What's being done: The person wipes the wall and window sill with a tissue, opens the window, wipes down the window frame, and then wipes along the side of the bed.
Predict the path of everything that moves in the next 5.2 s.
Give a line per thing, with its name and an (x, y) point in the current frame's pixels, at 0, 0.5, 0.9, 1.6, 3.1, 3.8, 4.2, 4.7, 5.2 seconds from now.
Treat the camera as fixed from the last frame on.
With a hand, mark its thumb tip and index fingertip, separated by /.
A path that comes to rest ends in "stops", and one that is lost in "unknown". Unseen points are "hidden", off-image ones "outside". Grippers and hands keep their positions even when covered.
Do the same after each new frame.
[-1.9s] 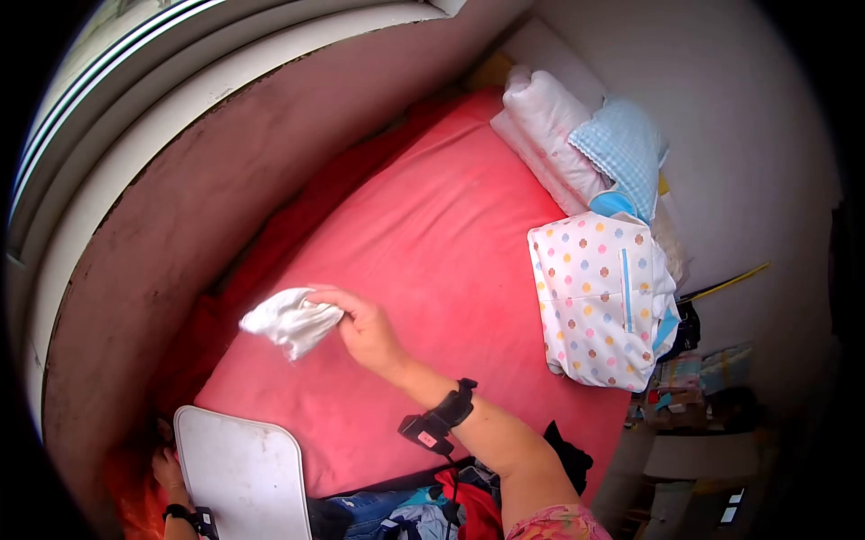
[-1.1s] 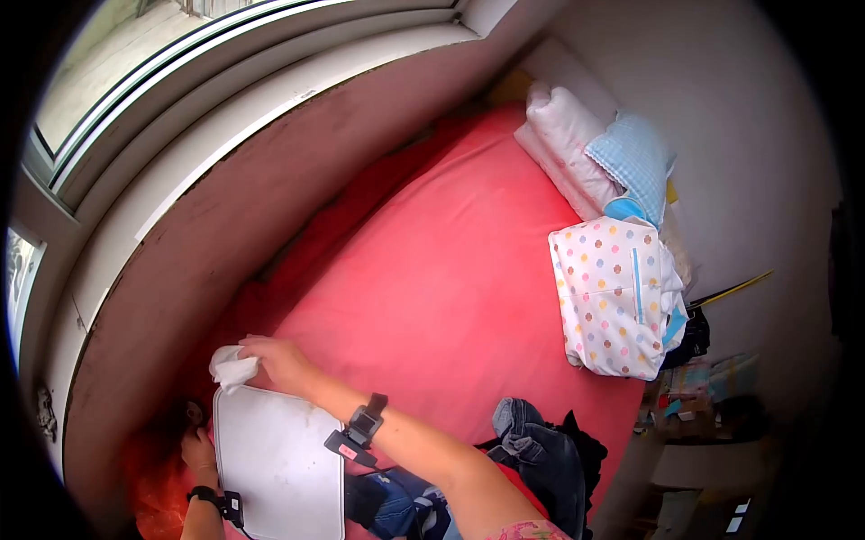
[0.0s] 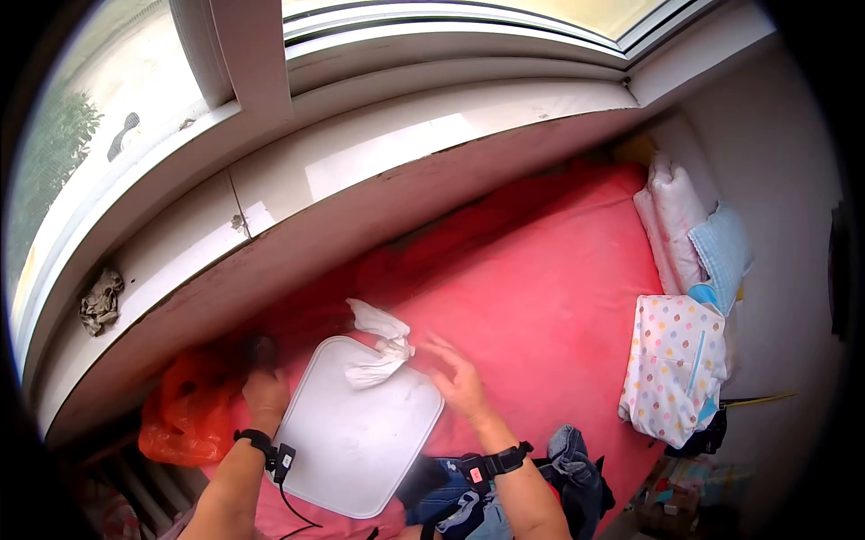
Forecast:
white tissue: (381, 346) (380, 346) (387, 338) (439, 260) (337, 309) (283, 332) (325, 308) (345, 289) (269, 347)
left hand: (277, 371)/(271, 370) (276, 371)/(268, 361) (390, 362)/(396, 322) (444, 262)/(446, 259) (350, 287)/(349, 301) (283, 314)/(286, 325) (329, 302)/(328, 310) (348, 291)/(344, 293) (263, 346)/(264, 352)
right hand: (440, 365)/(432, 340) (517, 354)/(543, 342) stops

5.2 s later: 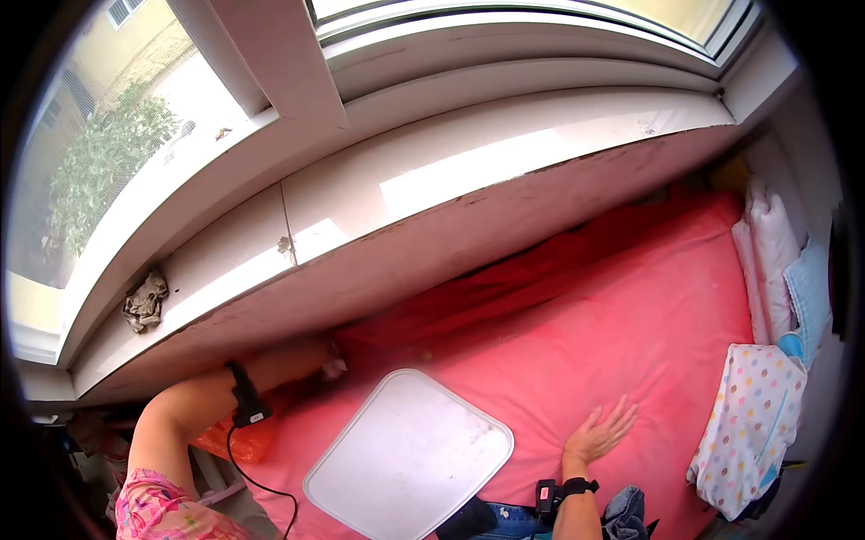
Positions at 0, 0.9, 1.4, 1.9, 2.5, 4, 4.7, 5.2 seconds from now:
white tissue: (335, 364) (439, 337) (450, 320) (445, 319) (482, 310) (527, 308) (349, 360) (438, 327)
white rectangular tray: (408, 458) (408, 458) (408, 458) (418, 491) stops
left hand: (329, 363)/(329, 368) (425, 337)/(438, 331) (431, 331)/(444, 316) (415, 425)/(430, 410) (485, 318)/(475, 321) (521, 311)/(519, 313) (358, 354)/(348, 366) (437, 335)/(431, 345)

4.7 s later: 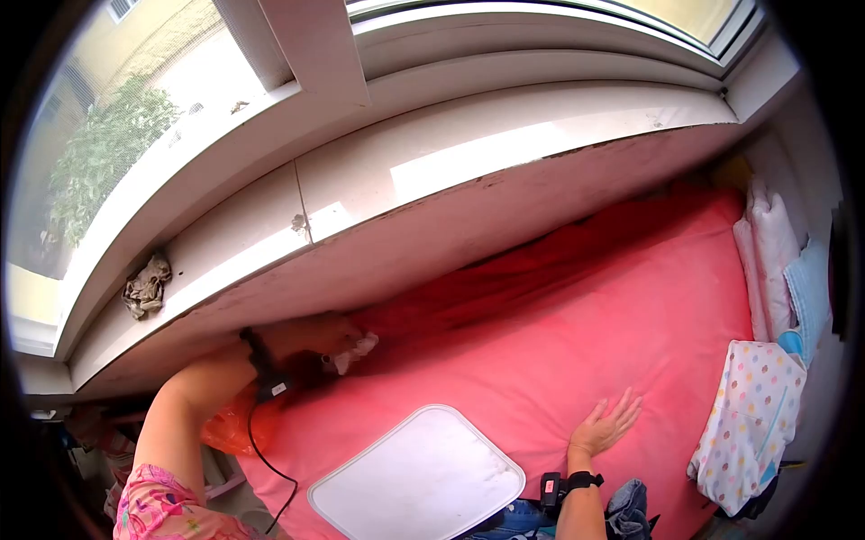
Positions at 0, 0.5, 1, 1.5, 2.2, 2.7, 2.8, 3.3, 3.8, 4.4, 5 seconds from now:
white tissue: (354, 351) (443, 318) (421, 324) (376, 349) (400, 331) (266, 409) (231, 411) (169, 491) (156, 468) outside (269, 495)
left hand: (363, 344)/(353, 357) (443, 326)/(436, 336) (411, 339)/(400, 338) (384, 350)/(372, 356) (390, 338)/(392, 339) (236, 433)/(238, 414) (208, 435)/(207, 413) (177, 526)/(173, 510) (91, 427)/(82, 414) (103, 380)/(98, 367) (94, 383)/(86, 376)
right hand: (607, 400)/(632, 389) (606, 400)/(631, 389) (606, 400)/(632, 389) (607, 399)/(632, 389) (606, 400)/(633, 389) (596, 408)/(624, 397) (577, 418)/(604, 404) (179, 504)/(181, 468) (151, 472)/(154, 447) outside/(276, 538) (282, 508)/(287, 488)

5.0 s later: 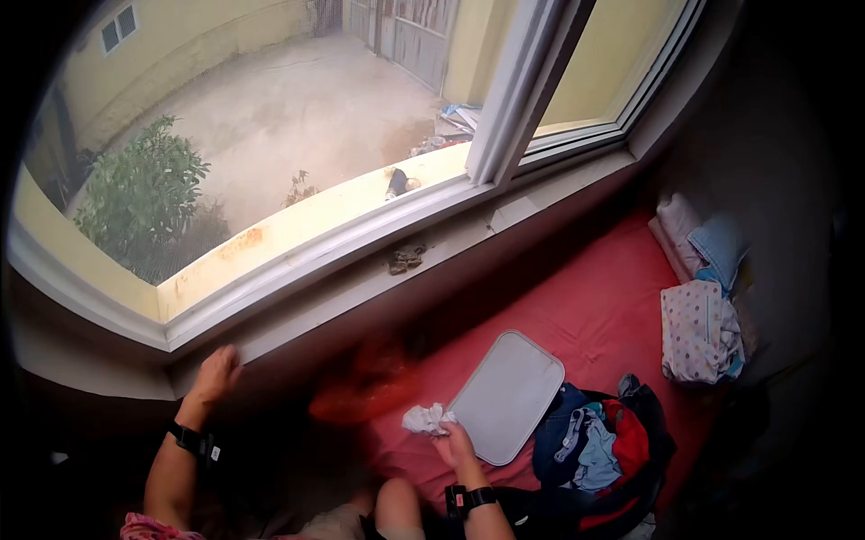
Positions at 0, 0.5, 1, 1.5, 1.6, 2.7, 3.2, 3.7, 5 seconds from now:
white tissue: (426, 418) (420, 439) (423, 438) (391, 388) (385, 394) (338, 466) (349, 480) (334, 461) (331, 449)
orange plastic bag: (366, 385) (366, 385) (371, 376) (347, 373) (344, 371) (287, 436) (302, 427) (307, 416) (303, 409)
left hand: (239, 369)/(231, 363) (279, 392)/(271, 379) (346, 408)/(323, 378) (309, 413)/(313, 398) (304, 414)/(307, 397) (256, 455)/(252, 442) (285, 433)/(278, 421) (296, 432)/(294, 432) (278, 407)/(275, 399)
right hand: (439, 422)/(436, 409) (424, 442)/(427, 432) (422, 428)/(435, 417) (386, 371)/(394, 368) (382, 375)/(387, 373) (328, 450)/(331, 451) (343, 464)/(348, 462) (323, 443)/(323, 428) (332, 450)/(331, 445)

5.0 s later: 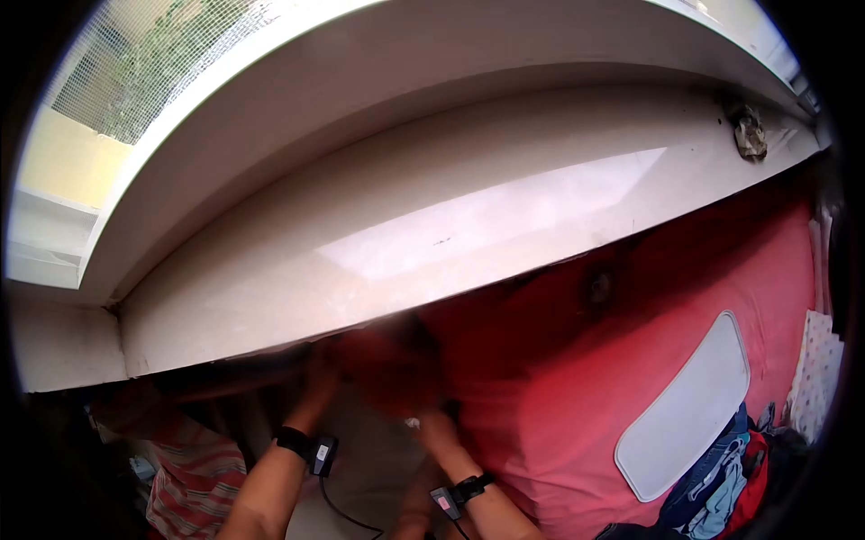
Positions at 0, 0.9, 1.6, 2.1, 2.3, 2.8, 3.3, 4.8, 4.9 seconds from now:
white tissue: (412, 424) (442, 451) (462, 472) (600, 393) (600, 390) (600, 392) (633, 370) (665, 315) (672, 310)
orange plastic bag: (383, 364) (399, 363) (405, 351) (406, 345) (411, 346) (401, 351) (417, 352) hidden hidden
dark round cutting disc: (597, 286) (597, 286) (597, 286) (597, 286) (597, 286) (597, 286) (597, 286) (555, 367) (511, 395)
left hand: (342, 356)/(339, 343) (417, 391)/(420, 383) (426, 352)/(429, 339) (465, 302)/(463, 297) (466, 296)/(467, 291) (416, 341)/(414, 334) (513, 341)/(510, 323) (520, 382)/(529, 372) (449, 428)/(452, 422)
right hand: (413, 427)/(413, 417) (446, 453)/(444, 443) (472, 474)/(466, 451) (603, 383)/(613, 379) (601, 383)/(613, 378) (601, 383)/(612, 378) (639, 359)/(653, 348) (671, 313)/(683, 305) (668, 317)/(681, 308)

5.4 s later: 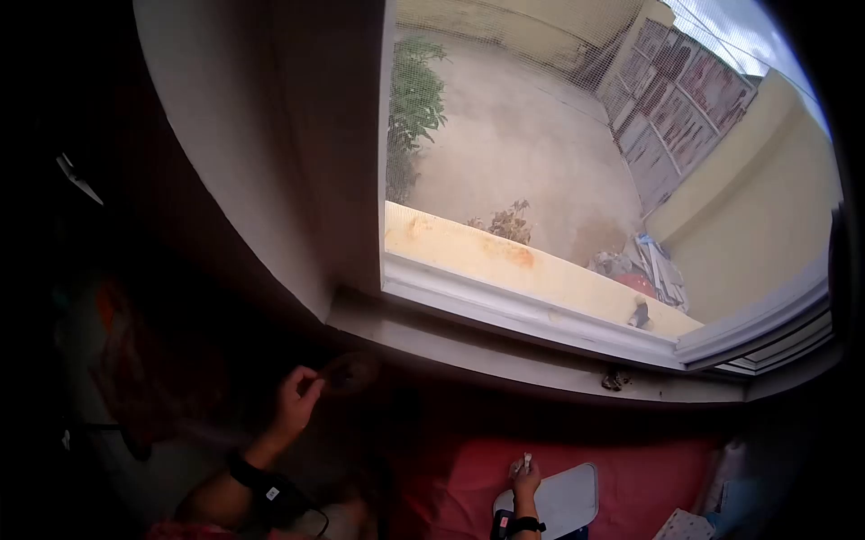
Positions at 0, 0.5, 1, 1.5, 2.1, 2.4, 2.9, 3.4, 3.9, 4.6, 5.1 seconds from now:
white tissue: (523, 463) (544, 374) (354, 344) (465, 353) (412, 367) (378, 365) (366, 369) (364, 361) (366, 367) (385, 375) (357, 365)
dark round cutting disc: (347, 374) (318, 385) (295, 388) (352, 378) (420, 398) (389, 397) (378, 400) (380, 392) (381, 395) (395, 403) (372, 399)
dirty crumpled gray tissue: (615, 382) (615, 382) (615, 382) (615, 382) (615, 382) (602, 375) (657, 382) (602, 369) (580, 377) (562, 368) (548, 361)
left hand: (323, 386)/(320, 383) (290, 392)/(285, 390) (268, 396)/(263, 397) (322, 375)/(320, 375) (405, 385)/(407, 385) (372, 385)/(371, 385) (359, 392)/(361, 390) (359, 381)/(361, 380) (366, 390)/(367, 371) (387, 402)/(386, 371) (352, 390)/(350, 393)
right hand: (520, 465)/(522, 457) (538, 386)/(547, 373) (380, 357)/(377, 347) (470, 370)/(474, 357) (582, 386)/(586, 382) (608, 370)/(621, 370) (661, 385)/(665, 383) (602, 373)/(601, 370) (593, 387)/(597, 377) (637, 377)/(638, 376) (562, 366)/(565, 360)

